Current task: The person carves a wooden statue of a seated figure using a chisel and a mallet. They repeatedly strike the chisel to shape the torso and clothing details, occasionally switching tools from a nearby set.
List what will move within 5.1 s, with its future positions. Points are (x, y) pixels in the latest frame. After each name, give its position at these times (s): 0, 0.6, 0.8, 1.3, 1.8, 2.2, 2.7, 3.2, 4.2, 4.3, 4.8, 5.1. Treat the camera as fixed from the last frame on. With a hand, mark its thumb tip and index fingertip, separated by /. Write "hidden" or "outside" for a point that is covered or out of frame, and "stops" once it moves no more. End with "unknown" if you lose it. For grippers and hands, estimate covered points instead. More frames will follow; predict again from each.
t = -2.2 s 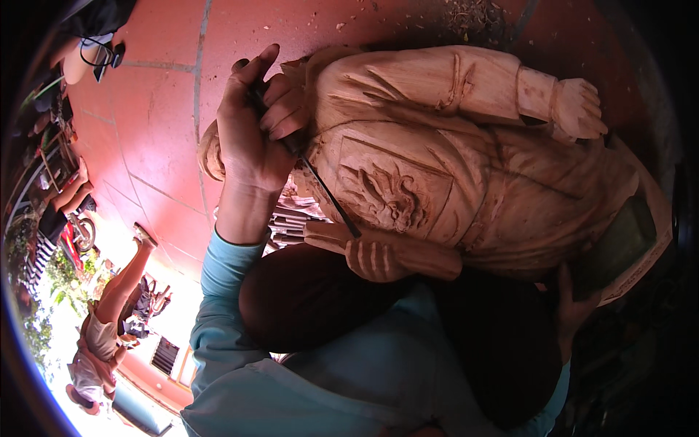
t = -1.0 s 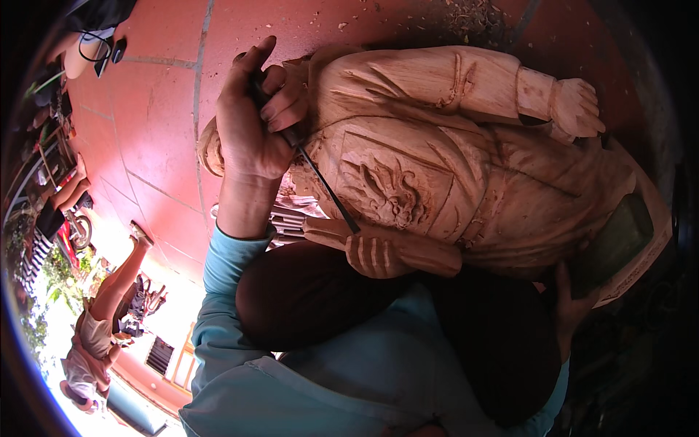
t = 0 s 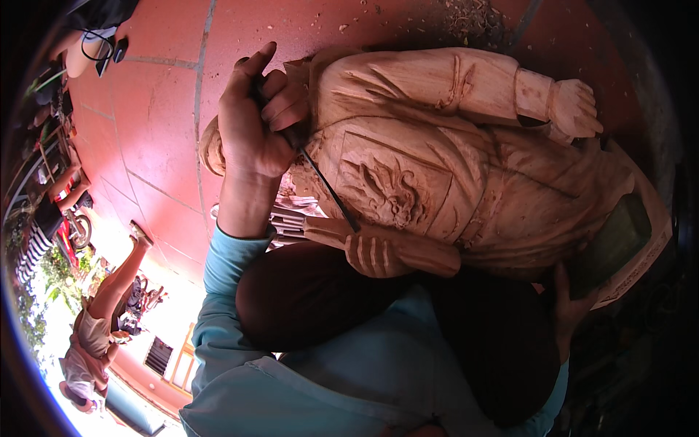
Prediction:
wooden-handled chisel: (297, 146) (293, 148) (293, 149) (297, 152) (312, 150) (292, 142) (286, 134) (273, 136) (247, 109) (286, 32) (371, 29) (429, 42)
green mallet: (609, 245) (608, 246) (608, 246) (607, 247) (609, 243) (610, 239) (608, 239) (608, 237) (604, 233) (603, 231) (631, 186) (633, 92)
left hand: (255, 57)/(277, 40) (248, 61)/(271, 45) (249, 62)/(272, 45) (254, 64)/(278, 47) (275, 61)/(292, 51) (251, 54)/(262, 52) (242, 46)/(259, 35) (237, 48)/(249, 39) outside outside outside (496, 54)/(496, 14)
right hand: (560, 267)/(582, 242) (558, 268)/(583, 241) (558, 269)/(581, 243) (557, 270)/(580, 245) (562, 266)/(584, 243) (560, 260)/(584, 244) (559, 257)/(585, 243) (555, 256)/(578, 239) (553, 256)/(585, 238) (552, 256)/(583, 239) (597, 228)/(621, 201) (612, 159)/(632, 109)

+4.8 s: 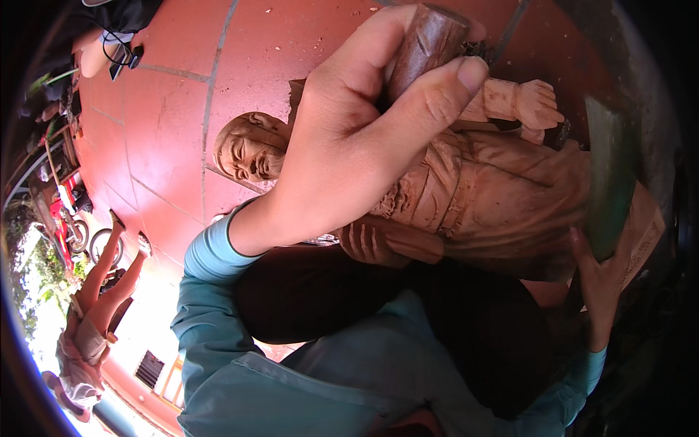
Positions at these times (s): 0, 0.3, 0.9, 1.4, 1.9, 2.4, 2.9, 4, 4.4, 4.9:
wooden-handled chisel: (410, 76) (440, 83) (417, 84) (327, 71) (316, 83) (273, 124) (288, 161) (307, 166) (310, 156) (312, 155)
green mallet: (609, 186) (603, 104) (603, 111) (601, 130) (582, 156) (527, 154) (538, 159) (530, 154) (538, 151) (531, 154)
left hand: (480, 62)/(475, 23) (483, 92)/(486, 61) (499, 94)/(496, 57) (378, 20)/(398, 8) (336, 24)/(373, 21) (190, 40)/outside (225, 83)/(250, 70) (268, 89)/(263, 130) (259, 75)/(269, 87) (275, 74)/(299, 60)
right hand: (582, 226)/(602, 201) (587, 163)/(603, 118) (580, 173)/(604, 120) (571, 185)/(595, 141) (543, 212)/(566, 174) (516, 213)/(534, 170) (520, 218)/(541, 173) stops

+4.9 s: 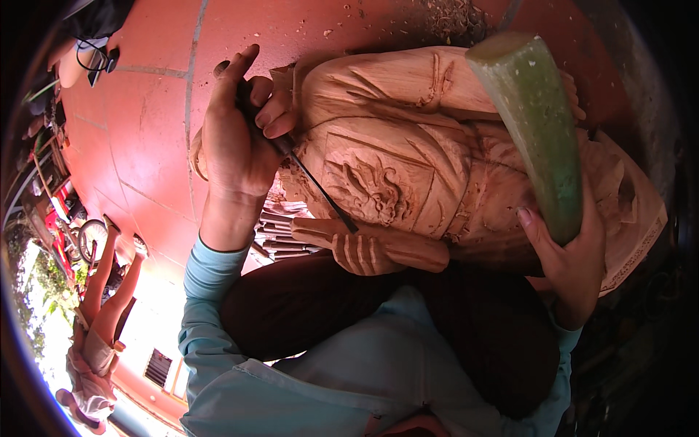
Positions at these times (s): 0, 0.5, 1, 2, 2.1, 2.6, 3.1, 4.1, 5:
wooden-handled chisel: (286, 149) (290, 156) (285, 144) (297, 131) (293, 141) (296, 149) (298, 151) stops
left hand: (237, 62)/(265, 43) (246, 70)/(263, 59) (226, 63)/(245, 59) (238, 39)/(266, 28) (235, 50)/(261, 38) (244, 62)/(263, 52) (241, 62)/(258, 54) (253, 47)/(261, 42) (259, 57)/(280, 44)
right hand: (526, 210)/(549, 156) (527, 207)/(548, 158) (529, 204)/(552, 151) (527, 208)/(550, 158) (528, 207)/(552, 154) (527, 205)/(554, 139) (526, 202)/(548, 149) stops

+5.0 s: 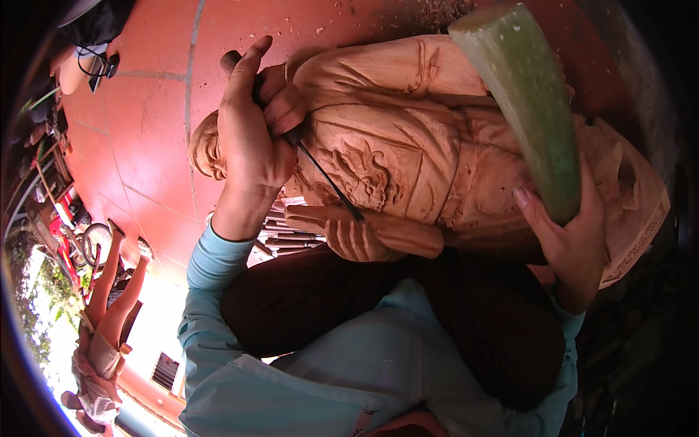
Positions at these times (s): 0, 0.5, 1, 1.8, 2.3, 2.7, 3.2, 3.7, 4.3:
wooden-handled chisel: (295, 139) (295, 126) (295, 131) (299, 135) (298, 133) (291, 137) (292, 144) (330, 119) (272, 161)
left hand: (252, 54)/(271, 41) (238, 46)/(256, 39) (247, 39)/(267, 27) (258, 42)/(281, 31) (245, 47)/(266, 29) (238, 50)/(253, 36) (242, 60)/(259, 46) (283, 16)/(304, 8) (191, 91)/(208, 84)
right hand: (523, 188)/(542, 132) (524, 182)/(547, 126) (525, 184)/(548, 124) (524, 188)/(547, 115) (521, 187)/(543, 127) (521, 184)/(545, 122) stops

